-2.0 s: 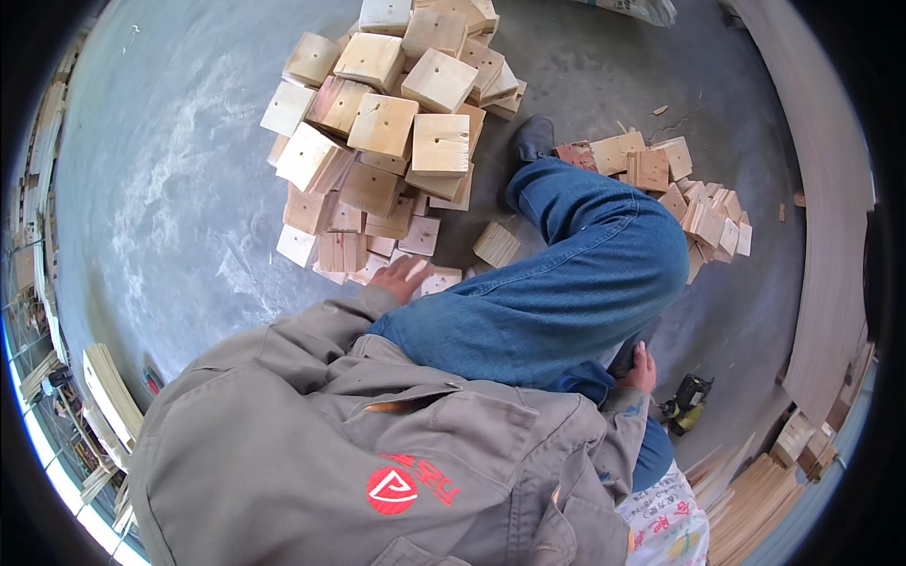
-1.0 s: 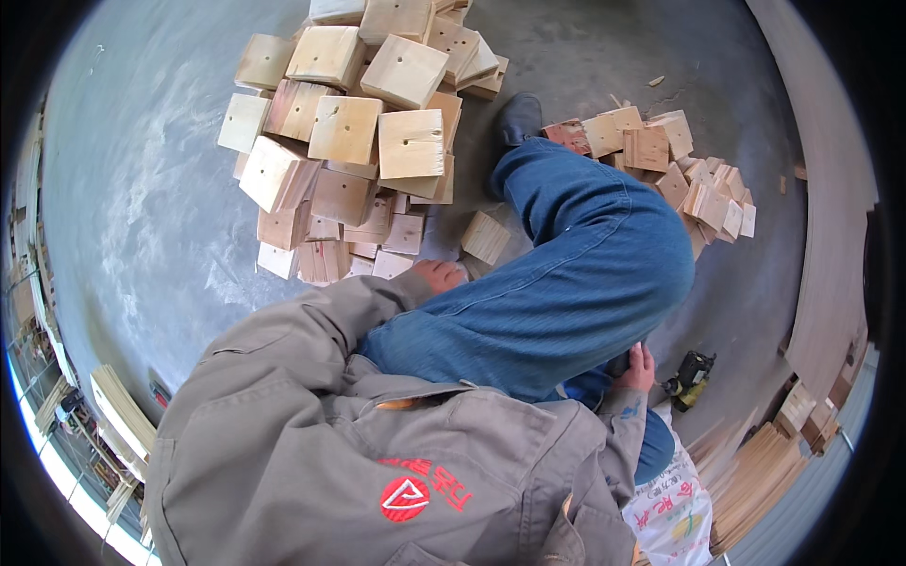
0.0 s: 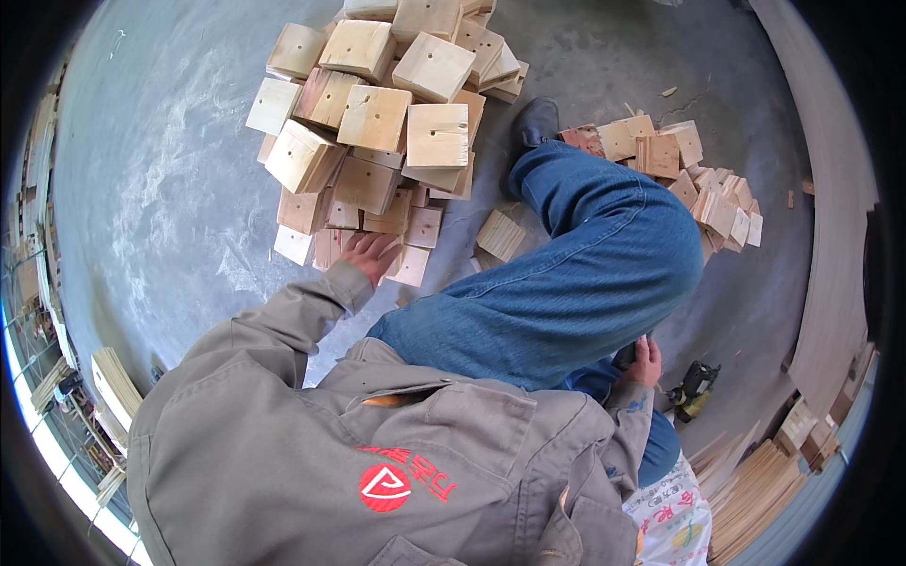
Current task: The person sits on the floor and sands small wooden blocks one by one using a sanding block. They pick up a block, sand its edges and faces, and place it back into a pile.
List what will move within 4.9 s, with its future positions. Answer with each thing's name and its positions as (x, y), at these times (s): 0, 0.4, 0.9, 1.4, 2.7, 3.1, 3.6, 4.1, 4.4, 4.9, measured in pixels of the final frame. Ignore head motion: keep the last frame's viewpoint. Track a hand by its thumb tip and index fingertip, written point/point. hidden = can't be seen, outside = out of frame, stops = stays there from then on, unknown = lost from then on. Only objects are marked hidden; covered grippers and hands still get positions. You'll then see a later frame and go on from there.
dark gray sanding block: (627, 352) (626, 354) (624, 361) (625, 342) (628, 328) (629, 328) (631, 324) (637, 315) stops
square plywood block: (500, 235) (500, 235) (505, 239) (478, 250) (352, 232) (339, 225) (338, 222) (341, 221) (350, 226) (350, 226)
left hand: (378, 267)/(398, 246) (479, 277)/(500, 260) (509, 247)/(521, 233) (484, 270)/(486, 227) (370, 254)/(329, 213) (354, 248)/(323, 214) (353, 250)/(331, 217) (354, 237)/(331, 210) (344, 200)/(322, 173) (342, 202)/(322, 178)
right hand: (644, 337)/(646, 334) (641, 337)/(645, 336) (638, 344)/(643, 342) (638, 325)/(644, 322) (639, 318)/(646, 315) stops

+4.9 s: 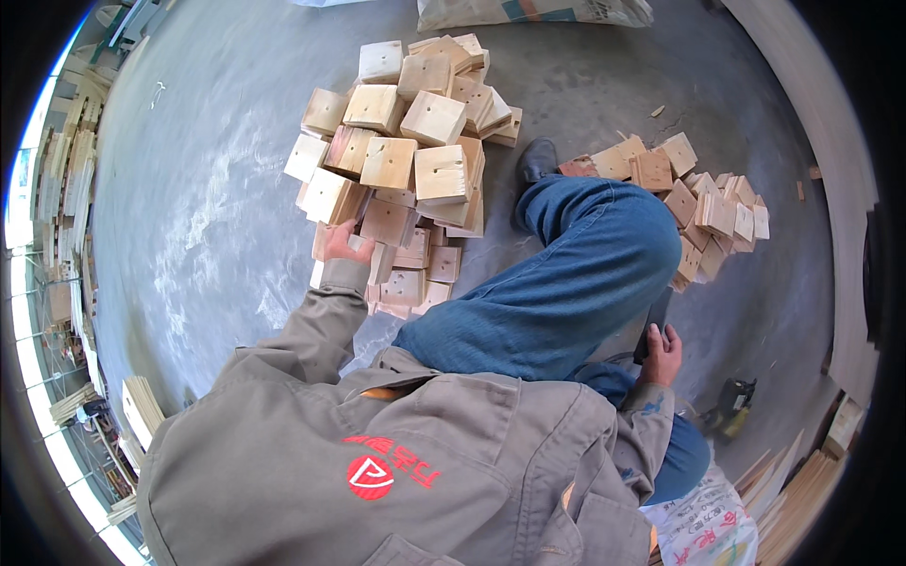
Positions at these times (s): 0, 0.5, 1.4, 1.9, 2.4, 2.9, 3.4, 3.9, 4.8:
dark gray sanding block: (653, 325) (656, 320) (683, 328) (692, 332) (697, 337) (699, 341) (674, 337) (684, 340) (684, 322)
pale layered plywood block: (715, 215) (715, 215) (715, 215) (715, 215) (696, 209) (689, 270) (647, 307) (656, 303) (643, 296)
left hand: (369, 240)/(351, 219) (398, 243)/(394, 231) (699, 180)/(730, 133) (697, 230)/(715, 180) (690, 218)/(688, 192) (684, 265)/(674, 255) (643, 312)/(636, 291) (648, 287)/(648, 277) (643, 280)/(639, 281)
right hand: (654, 328)/(665, 324) (654, 322)/(668, 320) (686, 335)/(684, 332) (696, 341)/(688, 333) (703, 347)/(690, 338) (699, 349)/(697, 343) (675, 344)/(681, 331) (687, 351)/(688, 333) (672, 333)/(693, 324)

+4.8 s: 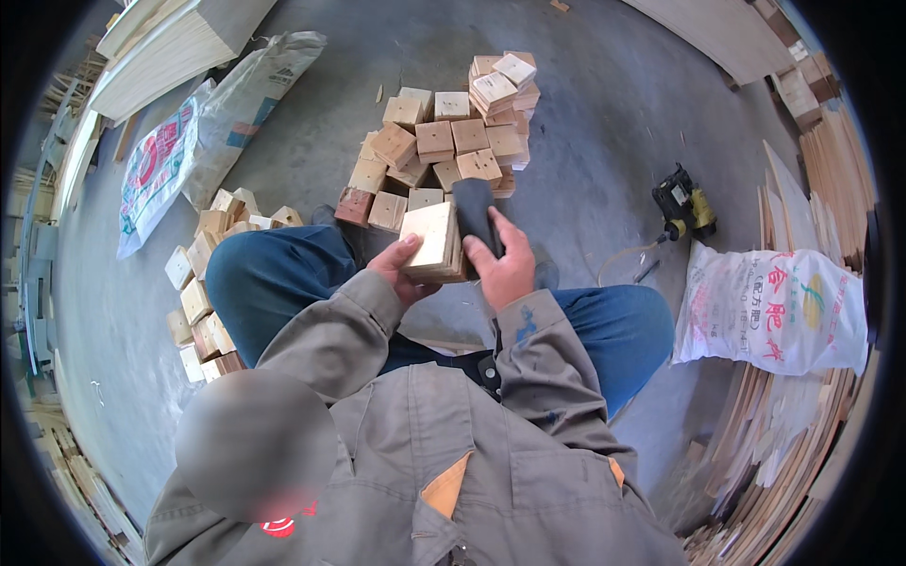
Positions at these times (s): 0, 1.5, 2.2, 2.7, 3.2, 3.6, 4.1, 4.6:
dark gray sanding block: (477, 222) (508, 221) (463, 233) (499, 231) (449, 231) (510, 229) (497, 231) (493, 231)
pale layered plywood block: (433, 242) (428, 231) (408, 222) (404, 214) (418, 244) (435, 226) (415, 220) (408, 228)
left hand: (410, 236)/(427, 235) (408, 236)/(420, 227) (397, 228)/(402, 232) (409, 234)/(377, 199) (422, 268)/(408, 214) (433, 263)/(403, 205) (405, 257)/(406, 203) (371, 239)/(415, 204)
right hand: (471, 243)/(492, 212) (505, 227)/(523, 214) (455, 250)/(478, 218) (496, 237)/(510, 221) (449, 266)/(465, 222) (503, 237)/(523, 224) (491, 237)/(512, 222) (489, 238)/(510, 222)

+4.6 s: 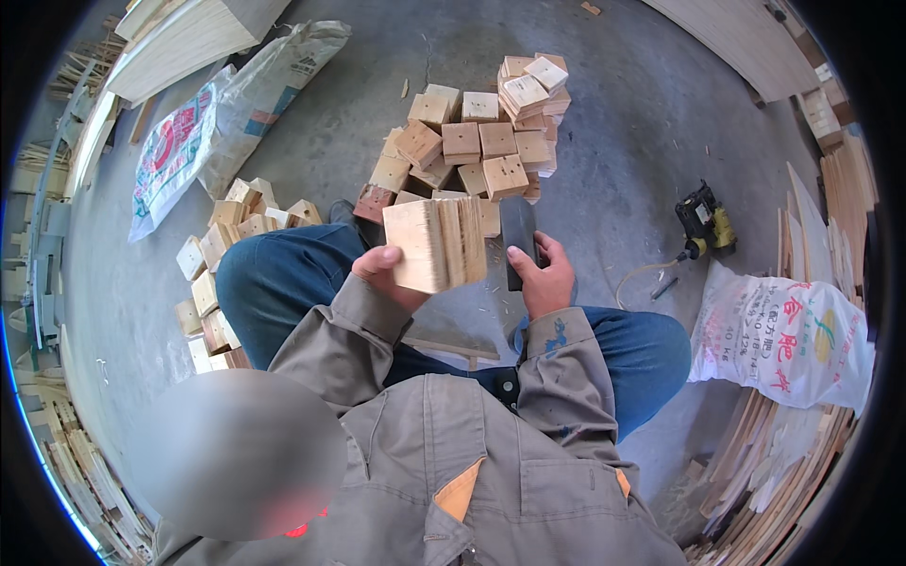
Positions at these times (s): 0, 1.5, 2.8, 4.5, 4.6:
dark gray sanding block: (518, 243) (511, 251) (511, 257) (567, 231) (568, 231)
pale layered plywood block: (435, 243) (217, 390) (255, 365) hidden hidden
left hand: (394, 252)/(441, 214) (204, 410)/(209, 396) (277, 372)/(254, 357) (416, 154)/(409, 104) (436, 161)/(431, 111)
right hand: (513, 251)/(535, 235) (506, 252)/(522, 236) (509, 263)/(524, 245) (565, 240)/(572, 232) (566, 241)/(572, 232)

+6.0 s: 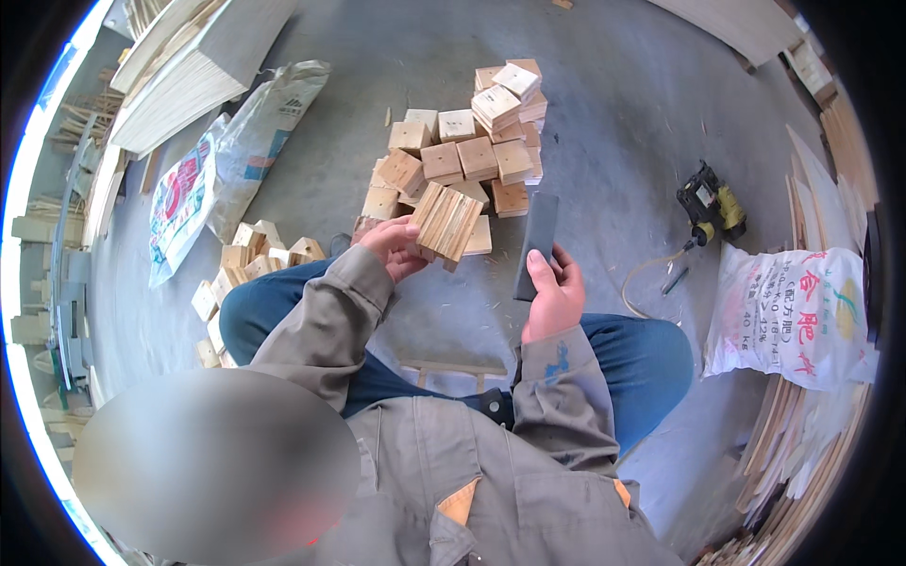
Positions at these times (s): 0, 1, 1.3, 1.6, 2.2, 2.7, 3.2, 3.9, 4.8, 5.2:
dark gray sanding block: (537, 246) (502, 275) (487, 274) (477, 277) (471, 279) (475, 285) (498, 275) stops
tan plywood block with holes: (444, 224) (410, 280) (433, 304) (426, 308) (436, 306) (396, 283) (356, 268) (256, 277) (413, 288) (403, 295)
left hand: (411, 231)/(420, 219) (381, 316)/(397, 274) (401, 336)/(417, 279) (400, 335)/(423, 275) (411, 311)/(412, 275) (364, 286)/(394, 261) (313, 284)/(349, 250) (220, 311)/(256, 261) (413, 330)/(378, 268) (405, 335)/(363, 287)
right hand: (531, 257)/(546, 244) (502, 277)/(511, 261) (492, 283)/(486, 262) (486, 291)/(483, 266) (480, 290)/(479, 266) (475, 292)/(485, 270) (496, 275)/(506, 259) stops

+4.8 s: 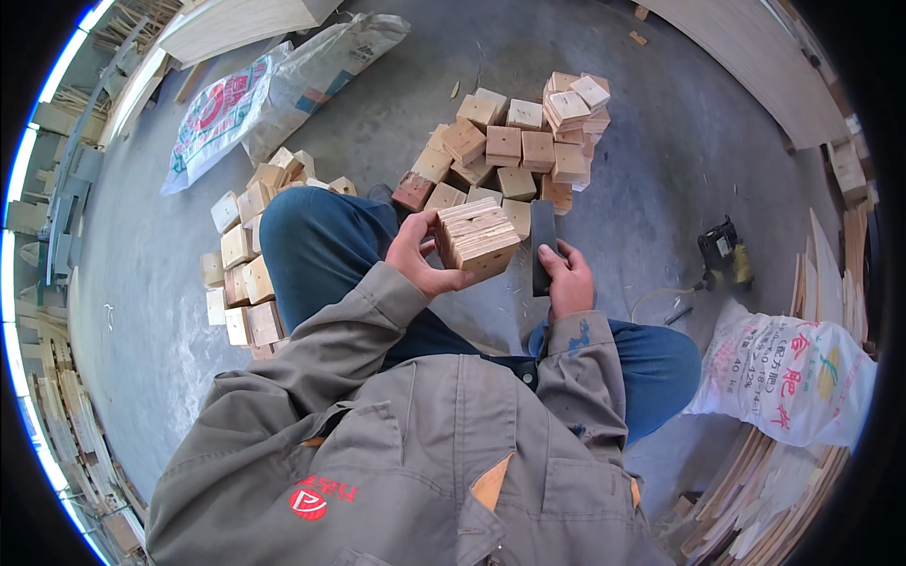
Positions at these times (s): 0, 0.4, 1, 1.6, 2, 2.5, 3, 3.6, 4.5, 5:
dark gray sanding block: (542, 248) (545, 248) (544, 250) (544, 254) (562, 265) (561, 273) (556, 275) (557, 274) (547, 257) (564, 245)
tan plywood block with holes: (476, 239) (477, 237) (369, 169) (279, 353) (346, 355) (373, 325) (361, 319) (354, 322) hidden hidden
left hand: (468, 277)/(445, 210) (463, 278)/(449, 215) (372, 242)/(299, 166) (268, 369)/(254, 342) (340, 367)/(317, 346) (370, 328)/(354, 314) (352, 324)/(341, 307) (383, 330)/(385, 324) (354, 292)/(352, 279) (329, 129)/(323, 108)
right hand: (543, 248)/(552, 241) (545, 247)/(554, 239) (549, 244)/(553, 236) (549, 249)/(554, 244) (566, 262)/(570, 259) (563, 267)/(570, 268) (557, 266)/(561, 267) (559, 268)/(563, 267) (543, 254)/(556, 250) (564, 247)/(575, 245)

